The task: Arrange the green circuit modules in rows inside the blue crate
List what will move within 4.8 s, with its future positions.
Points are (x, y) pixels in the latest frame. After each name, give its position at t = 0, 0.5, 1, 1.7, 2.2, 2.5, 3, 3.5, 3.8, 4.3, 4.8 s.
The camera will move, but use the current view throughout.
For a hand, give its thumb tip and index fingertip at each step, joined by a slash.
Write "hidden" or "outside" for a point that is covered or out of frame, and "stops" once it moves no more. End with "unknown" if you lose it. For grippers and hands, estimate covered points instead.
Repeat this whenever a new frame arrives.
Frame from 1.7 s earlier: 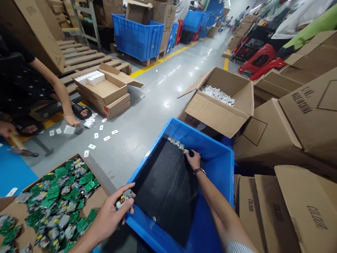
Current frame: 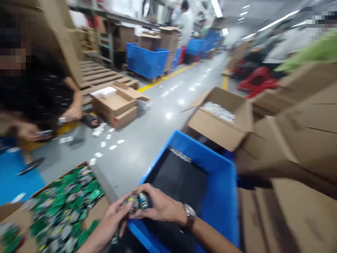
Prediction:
green circuit module: (142, 201) (189, 177) (198, 172) (197, 165) (197, 165) hidden hidden hidden hidden hidden hidden
green circuit module: (132, 204) (176, 176) (187, 176) (194, 176) (204, 170) (203, 170) (201, 170) (201, 170) (201, 170) hidden hidden
green circuit module: hidden hidden hidden (112, 221) (115, 213) (126, 194) (150, 185) (203, 176) (206, 175) stops
left hand: (136, 199)/(139, 193) (133, 198)/(135, 192) (130, 198)/(132, 195) (115, 190)/(120, 189) (111, 190)/(116, 190) (114, 182)/(124, 183) (115, 184)/(126, 179) (109, 183)/(119, 180) (109, 184)/(118, 182) (105, 186)/(110, 182) (84, 192)/(82, 190)
right hand: (138, 218)/(135, 193) (184, 176)/(187, 173) (196, 172)/(198, 168) (193, 177)/(192, 173) (202, 172)/(203, 167) (186, 159)/(186, 155) (151, 189)/(146, 180) (201, 180)/(202, 174) (197, 180)/(201, 175) (193, 175)/(196, 170) (182, 165)/(181, 162)

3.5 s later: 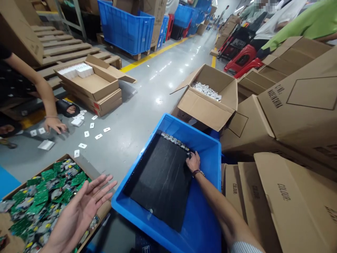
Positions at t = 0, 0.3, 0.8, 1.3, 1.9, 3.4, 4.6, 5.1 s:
green circuit module: hidden hidden hidden hidden hidden hidden (73, 209) (137, 168)
left hand: (89, 177)/(103, 171) (90, 178)/(102, 173) (85, 180)/(93, 175) (62, 190)/(61, 187) (72, 192)/(55, 175) (53, 235)/(33, 218) (70, 201)/(74, 183) (129, 181)/(127, 162)
right hand: (187, 158)/(188, 152) (183, 159)/(187, 154) (180, 155)/(182, 150) (170, 147)/(169, 144) (108, 170)/(105, 162) (109, 171)/(107, 165) (93, 197)/(89, 177) (135, 169)/(132, 162)

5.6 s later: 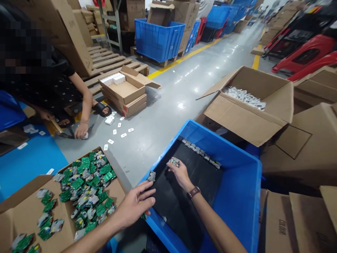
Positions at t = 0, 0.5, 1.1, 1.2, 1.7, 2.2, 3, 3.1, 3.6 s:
green circuit module: (174, 162) (178, 151) (179, 148) (180, 148) (178, 143) stops
green circuit module: (152, 176) (171, 159) (175, 161) stops
left hand: (157, 198)/(155, 179) (156, 201)/(155, 184) (155, 200)/(155, 184) (155, 200)/(155, 185) (156, 200)/(156, 186) (155, 200)/(155, 187) (155, 199)/(156, 191) stops
right hand: (167, 163)/(171, 157) (174, 149)/(177, 145) (180, 151)/(181, 146) (178, 149)/(178, 144) (177, 146)/(180, 141) (178, 147)/(180, 143) (182, 147)/(183, 143) (181, 146)/(183, 143) (172, 154)/(171, 150)

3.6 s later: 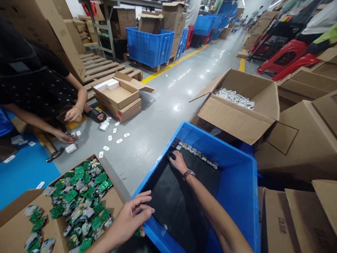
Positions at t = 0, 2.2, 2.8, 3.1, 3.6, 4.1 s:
green circuit module: (172, 164) (172, 164) (174, 164) (180, 164) (193, 159) (190, 158)
green circuit module: (172, 156) (183, 150) (183, 150) (183, 150) (183, 150) hidden
green circuit module: (138, 231) (189, 158) (187, 153) (187, 153) (187, 153) hidden
left hand: (153, 208)/(153, 200) (136, 189)/(146, 187) (138, 192)/(147, 189) (137, 192)/(146, 190) (137, 191)/(145, 190) (100, 173)/(105, 169)
right hand: (169, 157)/(168, 153) (185, 156)/(188, 154) (174, 164)/(176, 157) (179, 162)/(178, 161) (191, 161)/(194, 156) (185, 154)/(184, 153)

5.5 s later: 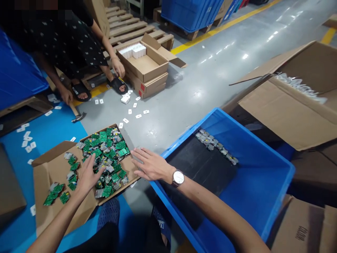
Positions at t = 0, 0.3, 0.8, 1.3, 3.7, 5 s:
green circuit module: hidden hidden (103, 172) (101, 168) (213, 168) (224, 160)
left hand: (106, 163)/(97, 154) (106, 168)/(95, 157) (109, 172)/(103, 165) (112, 172)/(110, 162) (169, 178)/(173, 175) (169, 179)/(178, 175)
right hand: (134, 174)/(131, 160) (134, 173)/(133, 160) (133, 171)/(132, 161) (133, 169)/(130, 160) (201, 160)/(205, 160) (219, 156)/(225, 153)

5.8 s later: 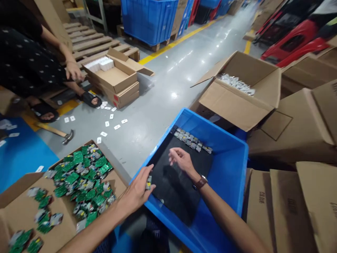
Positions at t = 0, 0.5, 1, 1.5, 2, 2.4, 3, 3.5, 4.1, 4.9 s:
green circuit module: (149, 183) (179, 159) (206, 156) (208, 155) hidden hidden hidden hidden hidden hidden
green circuit module: hidden hidden hidden hidden hidden hidden (69, 189) (60, 190) (74, 189) (64, 195)
left hand: (152, 184)/(154, 165) (151, 186)/(155, 168) (152, 186)/(157, 176) (151, 186)/(156, 176) (74, 175)/(65, 166) (80, 182)/(72, 170) (78, 188)/(71, 182) (69, 184)/(66, 183) (81, 196)/(79, 187) (73, 186)/(69, 188)
right hand: (171, 152)/(170, 152) (182, 158)/(181, 156) (202, 154)/(204, 151) (206, 152)/(206, 151) (167, 155)/(165, 150) (151, 175)/(150, 166) (148, 178)/(146, 170) (131, 187)/(124, 182) (131, 196)/(121, 190) (116, 206)/(103, 201)

